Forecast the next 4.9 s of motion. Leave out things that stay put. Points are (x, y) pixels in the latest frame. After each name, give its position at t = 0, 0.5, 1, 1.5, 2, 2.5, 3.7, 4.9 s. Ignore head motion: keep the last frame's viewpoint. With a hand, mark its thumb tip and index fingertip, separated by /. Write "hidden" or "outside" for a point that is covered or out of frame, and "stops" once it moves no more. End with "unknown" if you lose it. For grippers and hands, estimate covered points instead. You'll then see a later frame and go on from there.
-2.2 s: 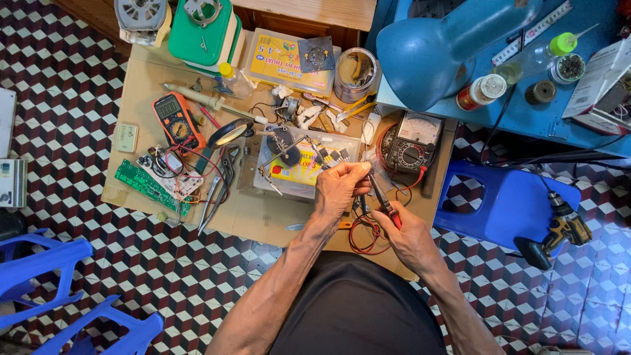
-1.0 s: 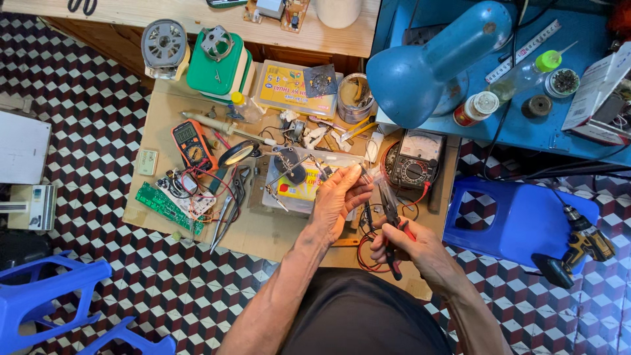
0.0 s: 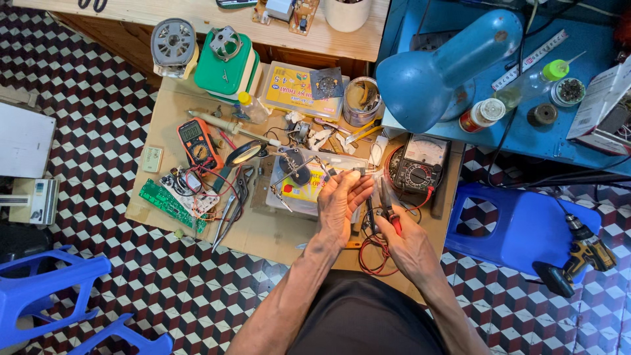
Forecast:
red and black handled pliers: (388, 208) (386, 202) (387, 201) (389, 202) (396, 205) (389, 203) (378, 207) (373, 212)
small black transistor: (361, 172) (370, 173) (372, 175) (376, 177) (378, 177) (374, 177) (362, 171) (361, 171)
left hand: (352, 176)/(353, 173) (359, 177)/(356, 174) (362, 179)/(358, 175) (368, 181)/(372, 175) (364, 179)/(370, 177) (365, 182)/(368, 173) (355, 167)/(364, 163) (355, 167)/(364, 163)
right hand: (380, 218)/(382, 212) (374, 208)/(373, 205) (375, 207)/(377, 205) (376, 209)/(379, 211) (385, 211)/(390, 203) (381, 211)/(384, 207) (377, 215)/(368, 220) (372, 216)/(366, 227)

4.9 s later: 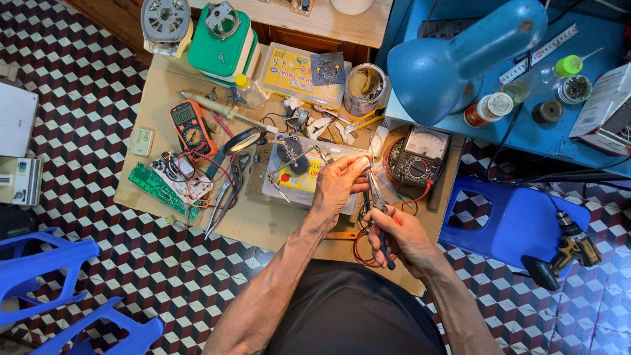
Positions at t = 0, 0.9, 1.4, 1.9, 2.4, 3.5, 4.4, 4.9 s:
right hand: (378, 210)/(370, 221) (375, 215)/(365, 223) (375, 216)/(365, 226) (379, 222)/(367, 226) (379, 217)/(366, 224) (381, 223)/(382, 212) (376, 210)/(381, 193) (376, 209)/(377, 203)

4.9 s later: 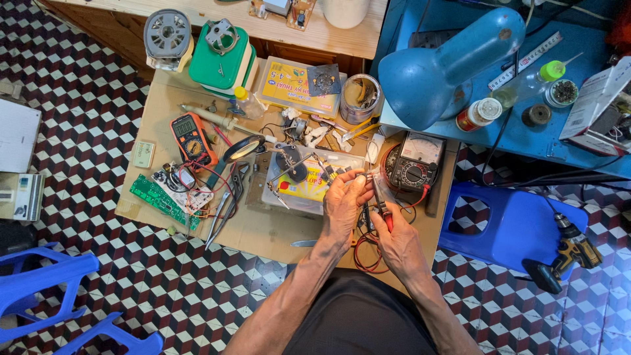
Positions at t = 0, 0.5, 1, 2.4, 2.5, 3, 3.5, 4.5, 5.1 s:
red and black handled pliers: (383, 209) (387, 209) (388, 212) (359, 209) (356, 210) (360, 204) (361, 196) (356, 188) (350, 187)
small black transistor: (366, 177) (370, 175) (379, 166) (329, 223) (326, 227) (325, 206) (331, 194) (326, 186) (321, 189)
left hand: (359, 179)/(361, 173) (355, 177)/(360, 172) (356, 169)/(367, 162) (332, 209)/(331, 206) (331, 212)/(333, 208) (335, 192)/(336, 191) (340, 174)/(344, 179) (338, 172)/(340, 178) (336, 176)/(339, 182)
right hand: (375, 215)/(376, 210) (377, 217)/(384, 201) (380, 220)/(363, 225) (349, 214)/(350, 207) (348, 215)/(349, 207) (348, 208)/(356, 199) (353, 200)/(359, 191) (350, 195)/(356, 187) (346, 198)/(351, 186)

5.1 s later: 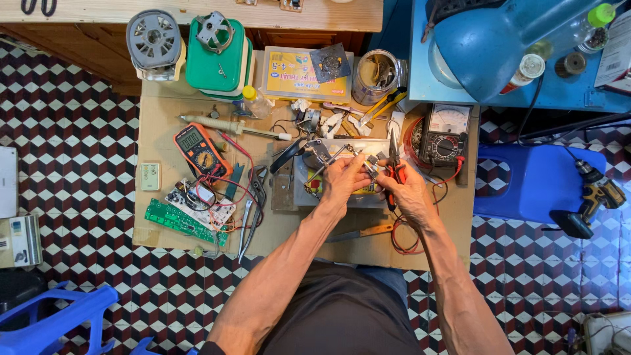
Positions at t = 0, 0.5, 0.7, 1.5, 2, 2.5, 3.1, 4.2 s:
red and black handled pliers: (394, 166) (418, 186) (434, 206) (407, 197) (407, 207) stops
small black transistor: (373, 173) (346, 169) stops
red multimeter probe: hidden (416, 211) (416, 211) (416, 211) (401, 191) (402, 211) (486, 180) (384, 181)
black multimeter probe: hidden (390, 189) (390, 189) (390, 189) (390, 189) (390, 189) (373, 212) (390, 169)
left hand: (361, 156)/(362, 162) (345, 162)/(351, 165) (339, 179)/(341, 177) (358, 237)/(359, 234) (369, 212)/(375, 209) (378, 188)/(371, 198) (375, 216)/(369, 213) (416, 201)/(414, 182)
right hand: (379, 177)/(380, 164) (408, 194)/(407, 197) (423, 212)/(424, 217) (405, 198)/(405, 197) (401, 199)/(401, 196) (401, 226)/(394, 221) (489, 191)/(476, 189) (471, 248)/(458, 241)

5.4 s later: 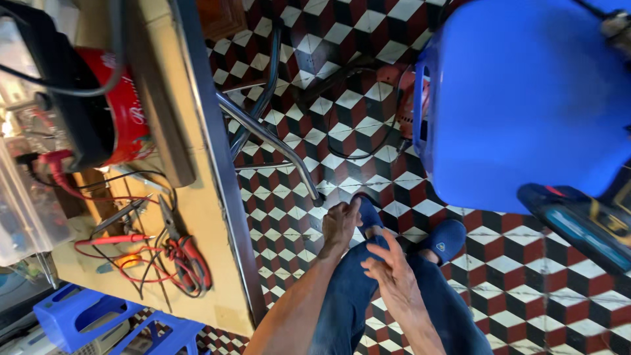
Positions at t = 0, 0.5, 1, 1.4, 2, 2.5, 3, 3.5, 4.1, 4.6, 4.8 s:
small clear plastic bag: (159, 219) (159, 219) (159, 219) (159, 219) (159, 219) (159, 219) (159, 219) (159, 219) (139, 170) (31, 350) outside
left hand: (358, 200)/(356, 216) (369, 185)/(365, 175) (419, 172)/(399, 139) (424, 183)/(405, 152) outside/(257, 326) outside/(162, 332) outside/(160, 335) outside/(135, 335) outside/(153, 329) (147, 354)/(185, 316) outside/(141, 323)
right hand: (373, 259)/(384, 230) (384, 237)/(396, 213) (399, 243)/(411, 219) (387, 247)/(396, 224) (328, 343)/(327, 297) (302, 296)/(287, 257) (290, 229)/(299, 193) (261, 156)/(267, 127) (228, 122)/(257, 93) (189, 293)/(184, 256) outside/(140, 334)

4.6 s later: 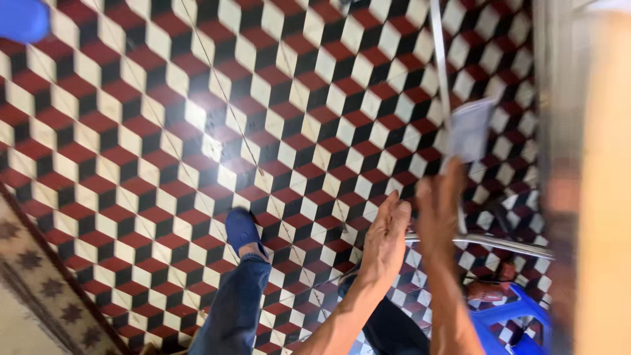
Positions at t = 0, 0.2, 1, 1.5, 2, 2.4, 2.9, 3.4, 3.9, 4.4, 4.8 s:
small clear plastic bag: (470, 130) (505, 147) hidden outside hidden hidden hidden hidden hidden hidden hidden
black multimeter probe: (579, 186) (579, 186) (579, 186) (579, 186) (579, 186) (579, 186) outside outside outside outside outside
left hand: (405, 202)/(395, 189) (401, 179)/(407, 169) outside outside outside/(582, 44) outside/(607, 154) outside outside outside outside outside
right hand: (424, 184)/(455, 162) (425, 224)/(431, 190) outside outside/(618, 326) outside outside/(600, 257) outside outside outside outside outside

